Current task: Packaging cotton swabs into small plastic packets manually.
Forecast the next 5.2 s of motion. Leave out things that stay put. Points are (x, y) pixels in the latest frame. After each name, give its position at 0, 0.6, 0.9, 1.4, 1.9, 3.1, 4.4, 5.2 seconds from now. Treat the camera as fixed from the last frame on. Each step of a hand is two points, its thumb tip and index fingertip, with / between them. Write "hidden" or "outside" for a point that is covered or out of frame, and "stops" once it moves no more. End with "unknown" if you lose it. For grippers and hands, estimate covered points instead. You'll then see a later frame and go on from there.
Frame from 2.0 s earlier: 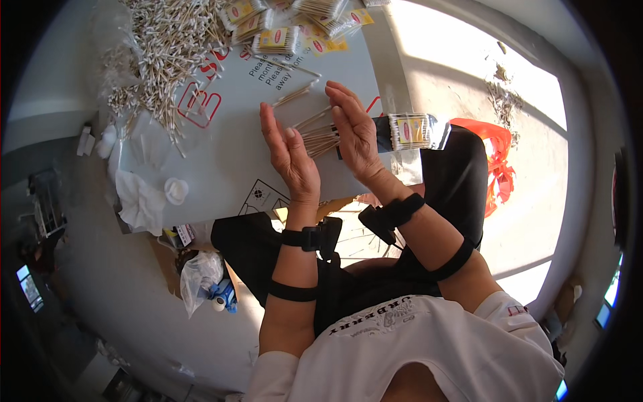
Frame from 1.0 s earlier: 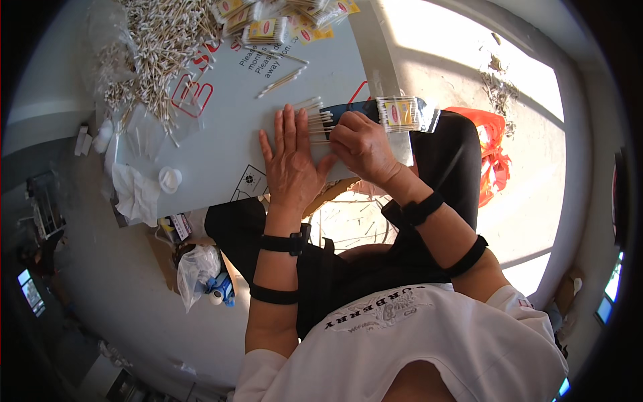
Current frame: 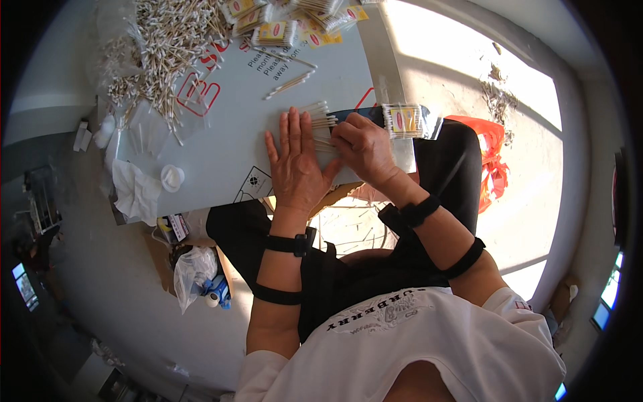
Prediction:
bunch of wooden cotton swabs: (320, 126) (320, 128) (320, 128) (321, 130) (321, 139) (321, 128) (328, 129) (331, 131)
right hand: (337, 140)/(339, 136) (333, 123)/(335, 119) (332, 123)/(334, 120) (331, 118)/(332, 115) (305, 92)/(304, 86) (344, 107)/(339, 91) (348, 112)/(343, 92) (342, 149)/(330, 118)

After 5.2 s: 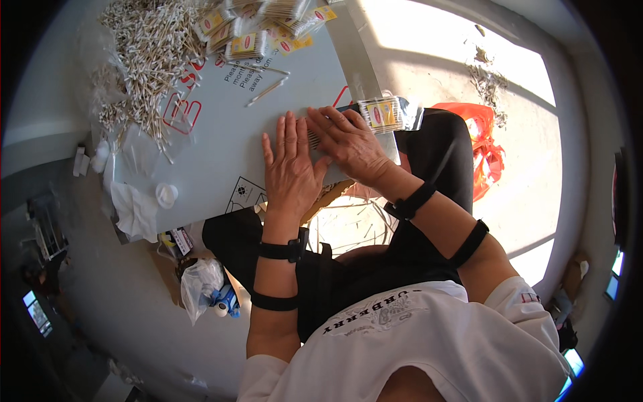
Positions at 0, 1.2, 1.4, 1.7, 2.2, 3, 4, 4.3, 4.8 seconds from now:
bunch of wooden cotton swabs: (312, 134) hidden hidden hidden (355, 116) (363, 116) hidden hidden hidden
right hand: (325, 150)/(309, 121) (386, 90)/(376, 100) (386, 91)/(378, 101) (386, 90)/(381, 103) (400, 90)/(388, 92) (394, 95)/(382, 106) (376, 103)/(374, 112) (388, 96)/(375, 111) (375, 109)/(373, 108)

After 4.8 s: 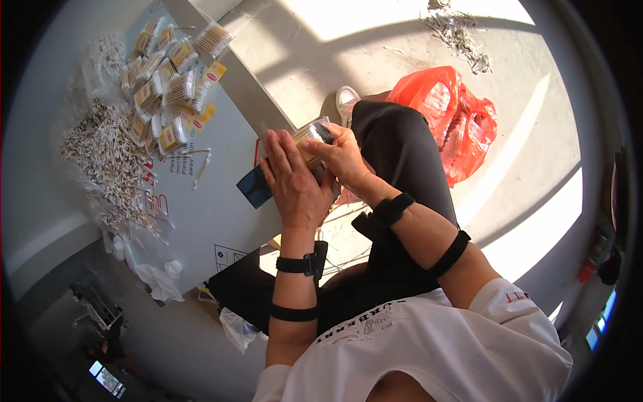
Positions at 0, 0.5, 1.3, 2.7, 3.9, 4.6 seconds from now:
open clear swab packet with yellow label: (312, 141) (308, 149) (286, 163) stops
small bunch of wooden cotton swabs: (202, 170) (202, 170) (202, 170) (210, 181) hidden (228, 185)
left hand: (329, 166)/(283, 130) (310, 165)/(261, 139) (295, 152)/(262, 135) (208, 189)/(197, 184) (251, 195)/(216, 180) (242, 193)/(199, 185)
right hand: (303, 142)/(302, 140) (315, 116)/(307, 141) (317, 124)/(319, 134) (222, 161)/(224, 150) (157, 163)/(162, 154) (217, 173)/(217, 169)

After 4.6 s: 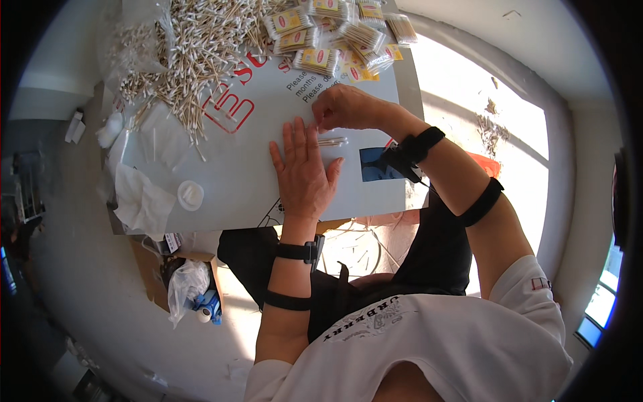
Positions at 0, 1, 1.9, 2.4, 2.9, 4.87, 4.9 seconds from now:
small bunch of wooden cotton swabs: (330, 143) (315, 140) (324, 159) (324, 159) (330, 155) (327, 145) (327, 146)
left hand: (337, 159)/(308, 122) (321, 159)/(293, 127) (284, 160)/(283, 157) (303, 144)/(304, 125) (338, 150)/(308, 116) (323, 144)/(311, 111) (322, 146)/(314, 114)
right hand: (322, 125)/(323, 121) (286, 90)/(286, 84) (321, 111)/(325, 110) (340, 118)/(340, 119) (368, 143)/(365, 131) (353, 167)/(360, 144) (352, 165)/(358, 142)

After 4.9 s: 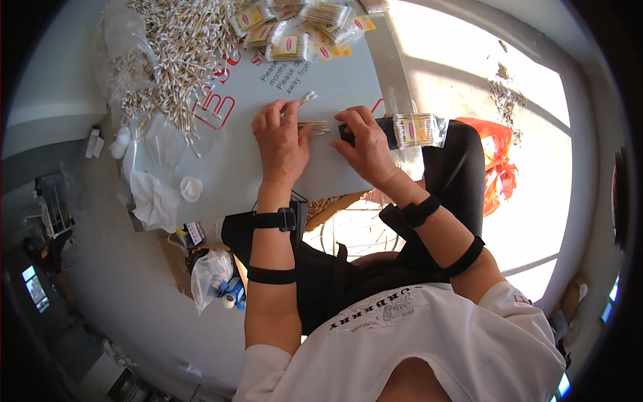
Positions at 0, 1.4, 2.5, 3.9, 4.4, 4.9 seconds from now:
small bunch of wooden cotton swabs: (311, 128) (308, 131) (319, 133) hidden (326, 137) (323, 138)
left hand: (306, 129)/(290, 99) (276, 124)/(258, 107) (329, 155)/(297, 120) unknown
right hand: (336, 144)/(339, 120) (326, 107)/(323, 90) (336, 137)/(337, 134) (236, 51)/(244, 46) (289, 88)/(294, 83) (307, 91)/(315, 90)

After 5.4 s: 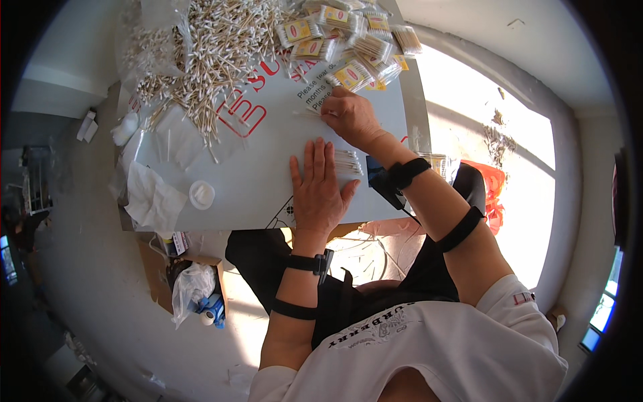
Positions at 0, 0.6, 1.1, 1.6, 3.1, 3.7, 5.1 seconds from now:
left hand: (354, 182)/(327, 144) (356, 183)/(326, 147) (354, 182)/(326, 144) (310, 149)/(297, 122) (349, 165)/(340, 128) (337, 157)/(322, 131) (363, 196)/(347, 154)
right hand: (326, 118)/(328, 116) (290, 75)/(303, 72) (322, 114)/(323, 111) (345, 139)/(347, 140) (378, 135)/(370, 122) (369, 160)/(370, 139) (370, 171)/(369, 169)

